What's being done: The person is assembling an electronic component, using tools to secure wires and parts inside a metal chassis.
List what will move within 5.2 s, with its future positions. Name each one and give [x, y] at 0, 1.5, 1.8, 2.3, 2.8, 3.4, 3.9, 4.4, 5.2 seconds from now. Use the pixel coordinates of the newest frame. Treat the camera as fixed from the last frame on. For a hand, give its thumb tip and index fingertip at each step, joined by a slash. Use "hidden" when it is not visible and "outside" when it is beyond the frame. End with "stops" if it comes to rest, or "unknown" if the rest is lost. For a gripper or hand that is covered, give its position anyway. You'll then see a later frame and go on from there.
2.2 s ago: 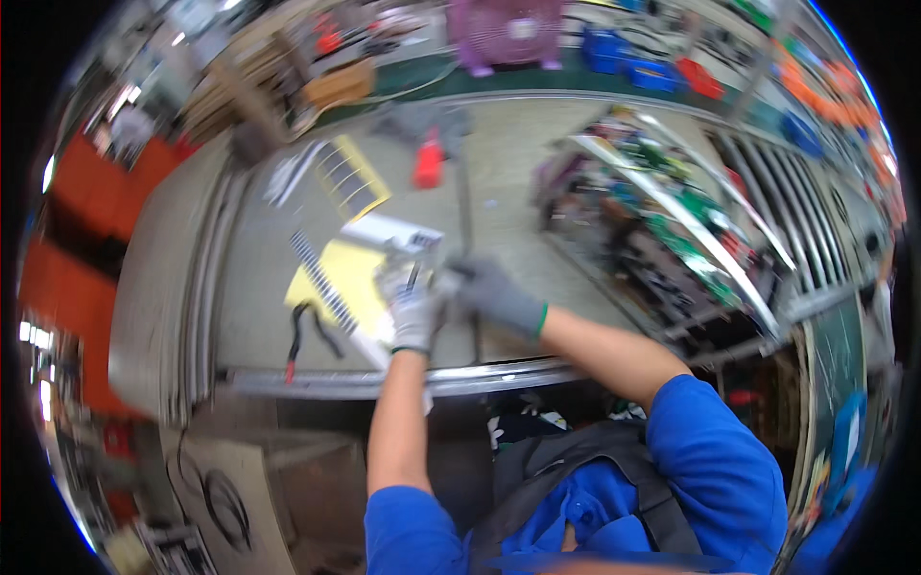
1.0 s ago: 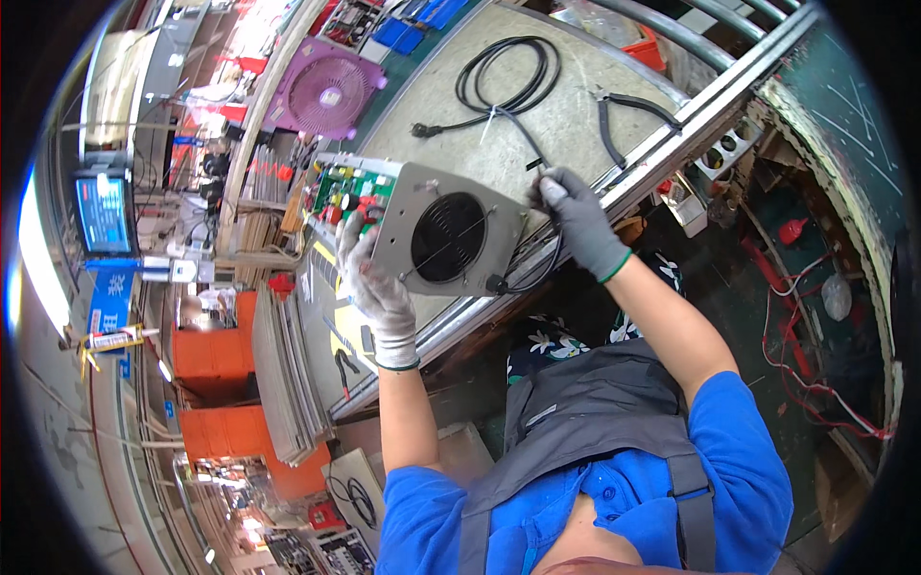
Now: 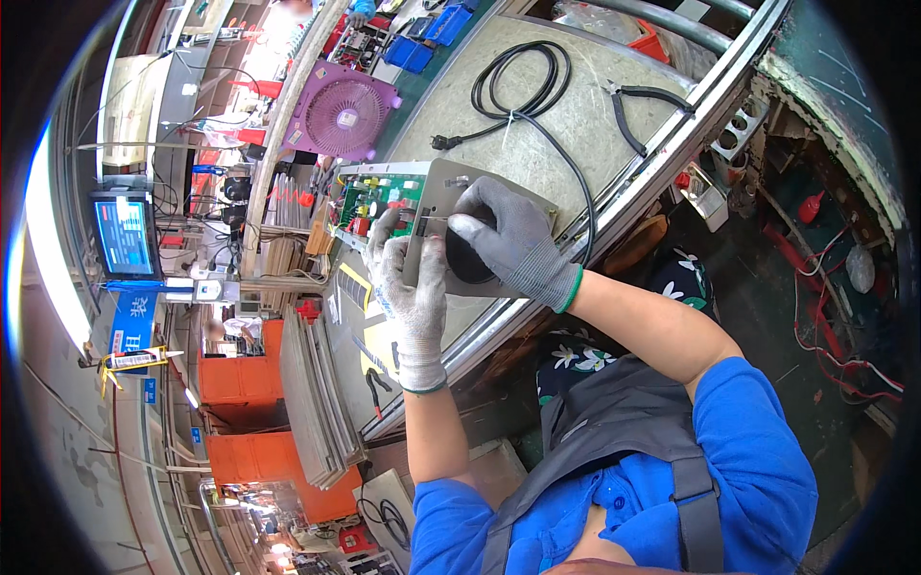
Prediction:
metal chassis with fan and circuit boards: [429, 223] [437, 195] [437, 195] [437, 195] [437, 195] [437, 195] [437, 195] [437, 195] [372, 240]
silver printed label: hidden [425, 332] [426, 330] [431, 328] [432, 330] [412, 359] [392, 389] [609, 281] [427, 289]
small black sticker: [422, 226] hidden hidden hidden hidden hidden hidden hidden [289, 223]
yellow backing sheet: [361, 354] [361, 354] [361, 354] [361, 354] [361, 354] [379, 335] [387, 334] stops
left hand: [438, 242]/[428, 247] [431, 347]/[419, 339] [432, 338]/[419, 334] [432, 335]/[422, 332] [429, 335]/[421, 331] [418, 338]/[415, 340] [389, 396]/[385, 395] [473, 313]/[463, 296] [318, 307]/[330, 277]
right hand: [454, 221]/[465, 211] [415, 319]/[414, 321] [417, 311]/[418, 315] [417, 315]/[417, 319] [419, 315]/[423, 313] [417, 322]/[411, 320] [395, 359]/[397, 345] [632, 276]/[624, 262] [441, 264]/[437, 257]

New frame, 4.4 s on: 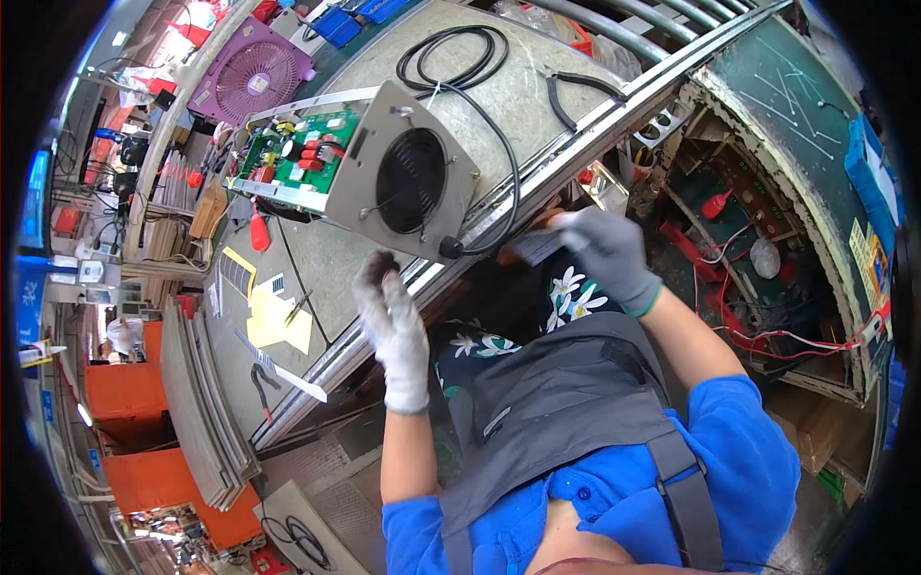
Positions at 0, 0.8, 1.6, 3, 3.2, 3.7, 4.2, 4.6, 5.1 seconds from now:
metal chassis with fan and circuit boards: [360, 165] [272, 197] [268, 192] [280, 201] [283, 201] [317, 228] [319, 236] [312, 245] [312, 245]
silver printed label: [537, 244] [347, 237] [342, 232] [364, 231] [367, 229] [415, 256] [413, 300] [418, 279] [418, 279]
small black sticker: hidden [168, 173] [156, 170] [176, 177] [177, 176] [242, 197] [263, 250] [281, 290] [281, 290]
left hand: [387, 278]/[373, 261] [208, 265]/[225, 230] [197, 253]/[228, 226] [220, 263]/[241, 237] [227, 264]/[242, 237] [295, 290]/[313, 285] [324, 310]/[330, 295] [313, 327]/[300, 321] [295, 332]/[293, 332]
right hand: [562, 239]/[556, 225] [369, 204]/[362, 199] [362, 202]/[357, 196] [402, 211]/[397, 178] [404, 255]/[395, 222] [515, 163]/[516, 122] [418, 279]/[418, 216] [471, 256]/[462, 223] [473, 328]/[466, 308]

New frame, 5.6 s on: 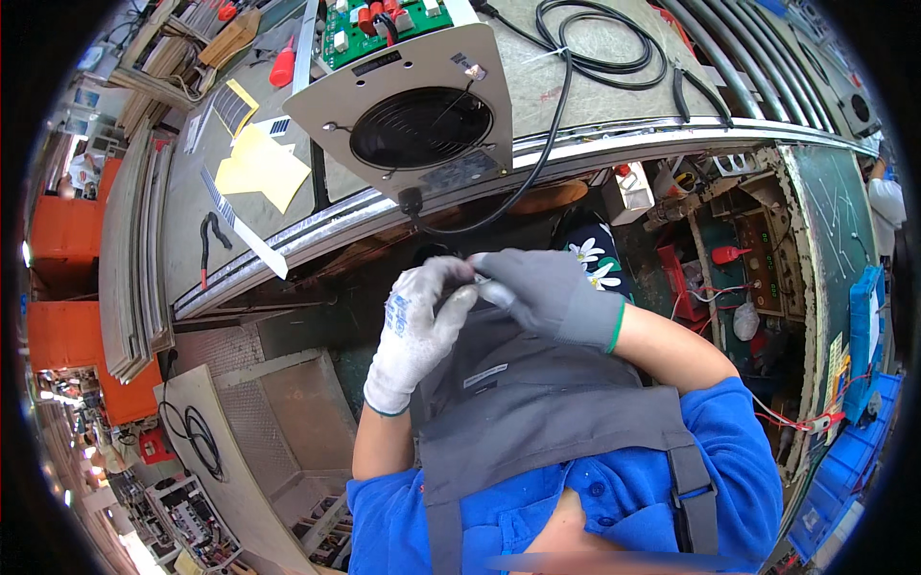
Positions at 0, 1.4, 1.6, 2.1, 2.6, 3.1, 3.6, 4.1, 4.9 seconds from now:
metal chassis with fan and circuit boards: [400, 86] [400, 86] [400, 86] [400, 86] [400, 86] [400, 86] [409, 43] outside [393, 9]
silver printed label: [460, 172] [460, 172] [463, 173] [468, 175] [473, 177] [492, 222] [498, 143] [442, 50] [440, 58]
small black sticker: [376, 63] [376, 63] [376, 63] [376, 63] [376, 63] [376, 63] outside hidden hidden
metal tweezers: [475, 273] [520, 167] [525, 168] [585, 122] [627, 91] stops
left hand: [461, 291]/[461, 268] [467, 176]/[477, 160] [465, 178]/[477, 163] [449, 197]/[463, 190] [455, 205]/[466, 195] [437, 229]/[410, 208] [315, 83]/[333, 69] outside outside
right hand: [483, 289]/[476, 261] [549, 172]/[543, 159] [554, 172]/[557, 160] [601, 113]/[608, 78] [487, 198]/[488, 176] [533, 225]/[532, 208] [559, 141]/[548, 139] [499, 44]/[491, 41] [488, 50]/[487, 46]

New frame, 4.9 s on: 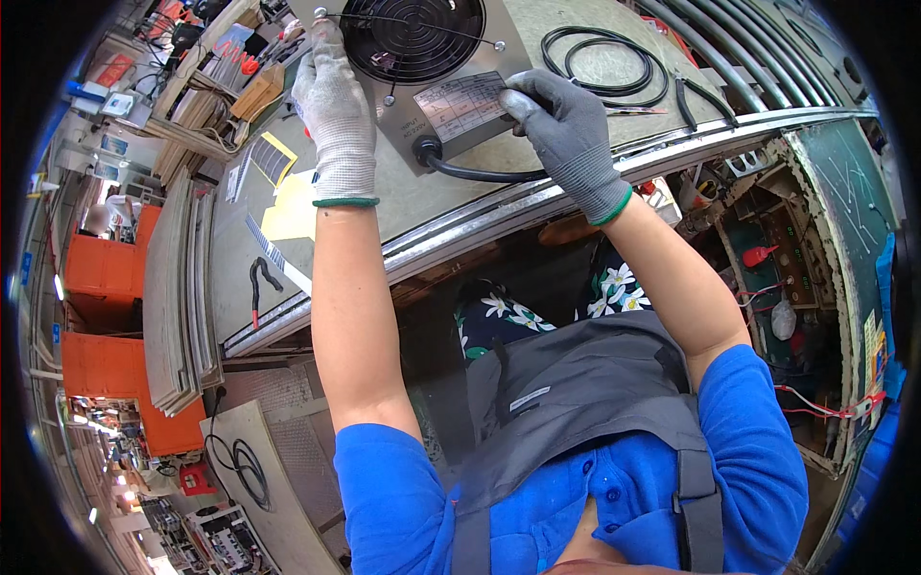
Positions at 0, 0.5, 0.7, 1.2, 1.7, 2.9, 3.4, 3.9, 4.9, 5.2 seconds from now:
metal chassis with fan and circuit boards: [414, 65] [410, 61] [410, 59] [409, 59] [418, 68] [424, 100] [419, 95] stops
silver printed label: [462, 105] [459, 101] [456, 97] [453, 110] [453, 129] hidden hidden [478, 205] stops
small black sticker: hidden hidden hidden outside outside [394, 159] [399, 141] [407, 117] stops
metal tweezers: [636, 112] [636, 112] [636, 112] [636, 112] [636, 112] [618, 113] [633, 129] hidden hidden hidden
black-handled cutting pliers: [698, 98] [698, 98] [698, 98] [698, 98] [698, 98] [698, 98] [698, 98] [698, 98] [711, 99] [685, 179]
left hand: [319, 29]/[343, 42] [316, 30]/[346, 41] [318, 31]/[344, 38] [321, 36]/[343, 35] [321, 60]/[328, 46] [352, 222]/[375, 194] [574, 274]/[575, 241] [334, 283]/[321, 266] [374, 236]/[355, 223] [485, 302]/[454, 264]
right hand: [503, 95]/[502, 90] [497, 99]/[501, 95] [482, 97]/[505, 96] [461, 86]/[445, 101] [468, 111]/[449, 117] [634, 115]/[630, 106] [639, 134]/[642, 130] [611, 235]/[601, 223] [696, 107]/[703, 101] [729, 210]/[706, 204]

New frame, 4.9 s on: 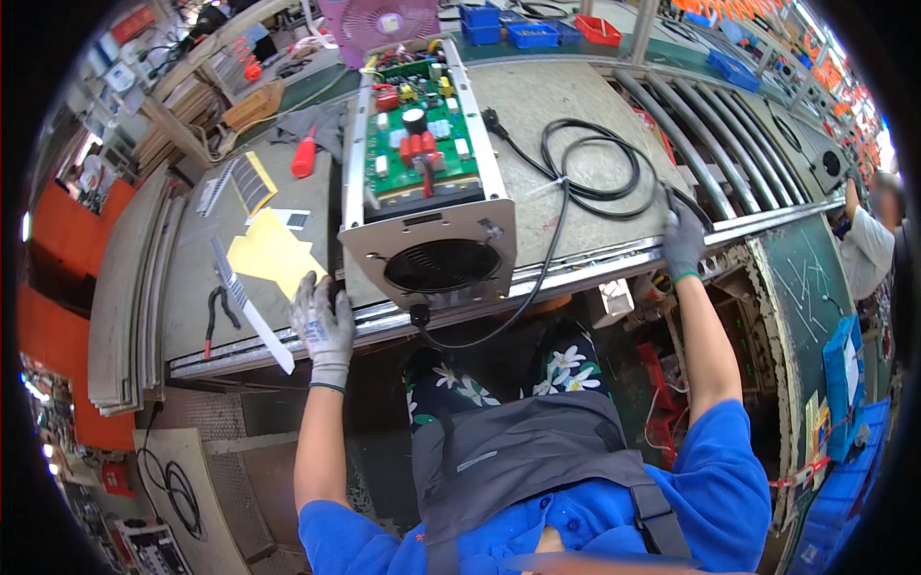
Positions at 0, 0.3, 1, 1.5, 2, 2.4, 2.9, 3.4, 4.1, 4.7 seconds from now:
metal chassis with fan and circuit boards: [424, 172] [424, 172] [424, 172] [426, 158] [478, 114] [493, 89] [473, 107] [490, 153] [496, 220] [529, 245]
black-handled cutting pliers: [685, 206] [650, 293] [228, 264] [246, 291] stops
left hand: [341, 295]/[325, 278] [448, 387]/[427, 352] [244, 274]/[227, 267] [379, 290]/[379, 246] [482, 214]/[485, 193] [324, 81]/[308, 75] [325, 83]/[327, 87] [333, 107]/[328, 79] [343, 254]/[323, 212] [321, 214]/[293, 190]
right hand: [669, 213]/[677, 207] [686, 328]/[665, 317] [536, 365]/[529, 338] [471, 271]/[534, 189] [535, 204]/[560, 183] [529, 166]/[549, 117] [536, 140]/[543, 117] [631, 78]/[613, 56] [671, 226]/[679, 184] [659, 275]/[659, 259]

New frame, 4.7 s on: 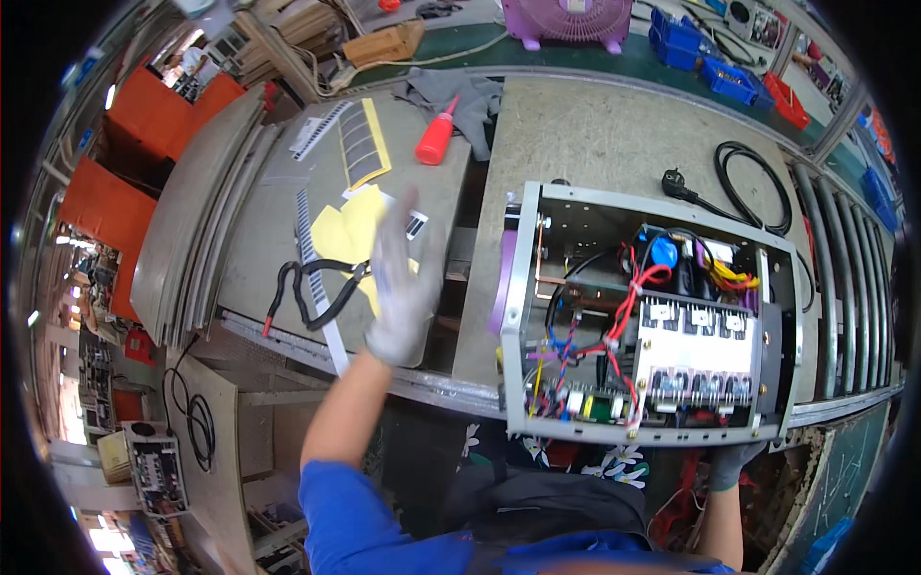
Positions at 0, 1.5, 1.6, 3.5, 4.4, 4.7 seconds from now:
red squeeze bottle: [435, 137] [592, 191] [600, 193] [884, 344] [624, 259] [619, 260]
grey cloth rag: [453, 101] [480, 172] [483, 166] [430, 93] stops
left hand: [446, 242]/[416, 198] [489, 177]/[467, 180] [488, 165]/[473, 168] [548, 272]/[556, 262] [544, 254]/[509, 181] [545, 253]/[510, 185]
right hand: [749, 431]/[756, 410] [578, 125]/[570, 141] [586, 124]/[578, 140] [880, 346]/[888, 338] [621, 231]/[655, 197] [613, 220]/[643, 199]

